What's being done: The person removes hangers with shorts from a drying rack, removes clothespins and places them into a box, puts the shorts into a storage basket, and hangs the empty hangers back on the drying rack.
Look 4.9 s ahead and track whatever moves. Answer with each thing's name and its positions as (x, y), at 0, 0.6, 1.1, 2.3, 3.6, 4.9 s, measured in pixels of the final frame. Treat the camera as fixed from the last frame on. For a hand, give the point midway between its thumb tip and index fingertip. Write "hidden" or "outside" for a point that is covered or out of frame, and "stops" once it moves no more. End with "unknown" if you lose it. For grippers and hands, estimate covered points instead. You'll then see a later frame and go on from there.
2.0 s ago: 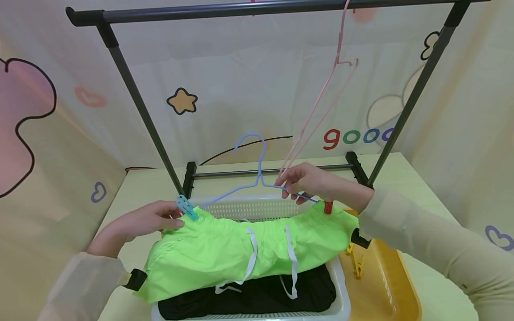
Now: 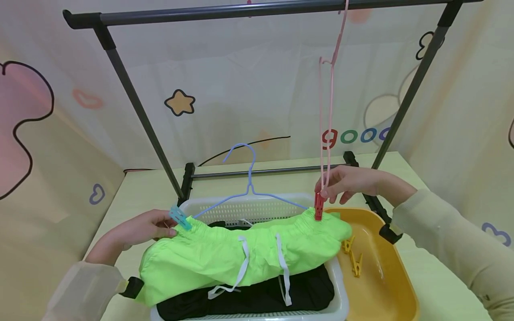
blue hanger: (251, 193) (250, 194) (248, 193) (245, 189) (240, 196) (240, 195)
red clothespin: (319, 206) (318, 205) (319, 204) (322, 193) (341, 183) (347, 213)
right hand: (317, 193) (317, 194) (319, 192) (326, 184) (343, 177) (341, 201)

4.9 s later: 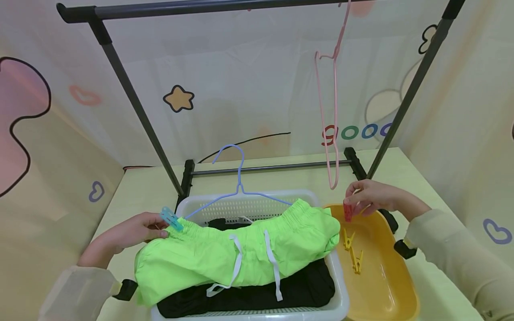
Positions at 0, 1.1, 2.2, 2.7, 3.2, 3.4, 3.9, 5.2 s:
red clothespin: (348, 210) (343, 243) (339, 248) hidden hidden hidden hidden hidden
right hand: (342, 198) (334, 225) (329, 228) (330, 228) (334, 223) (334, 219) (336, 210) (326, 195)

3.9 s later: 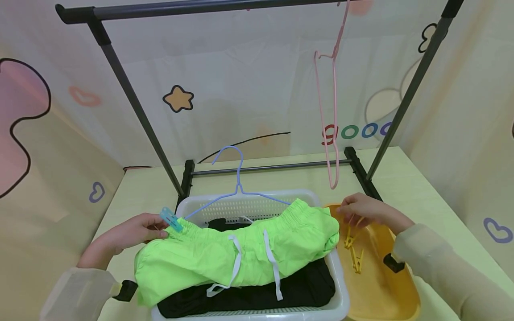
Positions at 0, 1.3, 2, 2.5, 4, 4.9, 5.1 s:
left hand: (177, 230) (176, 231) (174, 231) (172, 232) (174, 224) (174, 220) (174, 220)
right hand: (336, 210) (326, 195) (310, 195) (293, 196) (255, 200) (232, 197) (226, 196)

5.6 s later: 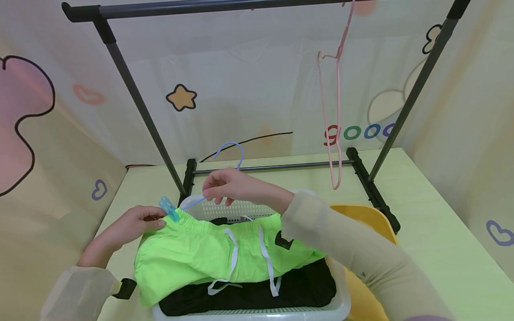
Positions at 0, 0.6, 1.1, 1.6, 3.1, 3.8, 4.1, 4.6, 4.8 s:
light blue clothespin: (169, 209) (169, 209) (168, 209) (168, 209) (170, 211) (176, 198) (184, 189) (193, 185) (196, 186)
right hand: (212, 192) (196, 188) (185, 188) (179, 196) (172, 201) (179, 185) (188, 178) (196, 172) (199, 171)

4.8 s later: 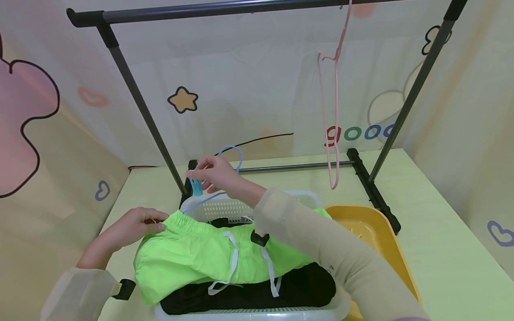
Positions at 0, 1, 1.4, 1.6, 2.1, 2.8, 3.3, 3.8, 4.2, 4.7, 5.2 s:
light blue clothespin: (197, 186) (228, 193) (243, 199) (250, 201) (272, 207) (301, 209) (317, 207) (333, 207) (340, 212) (345, 226) (345, 240)
right hand: (200, 172) (229, 177) (242, 183) (249, 185) (269, 192) (295, 193) (310, 192) (325, 194) (332, 197) (335, 212) (335, 224)

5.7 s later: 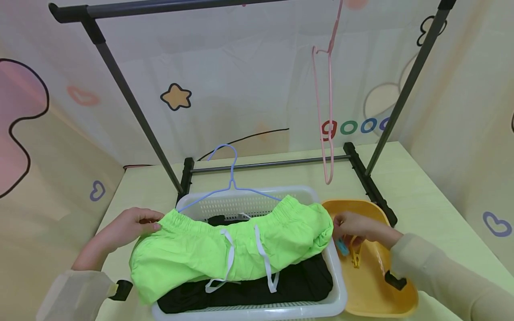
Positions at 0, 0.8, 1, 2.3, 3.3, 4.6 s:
light blue clothespin: (343, 247) (345, 259) (345, 260) (349, 268) stops
right hand: (331, 231) (332, 240) (333, 243) (335, 247) (330, 207) (303, 185)

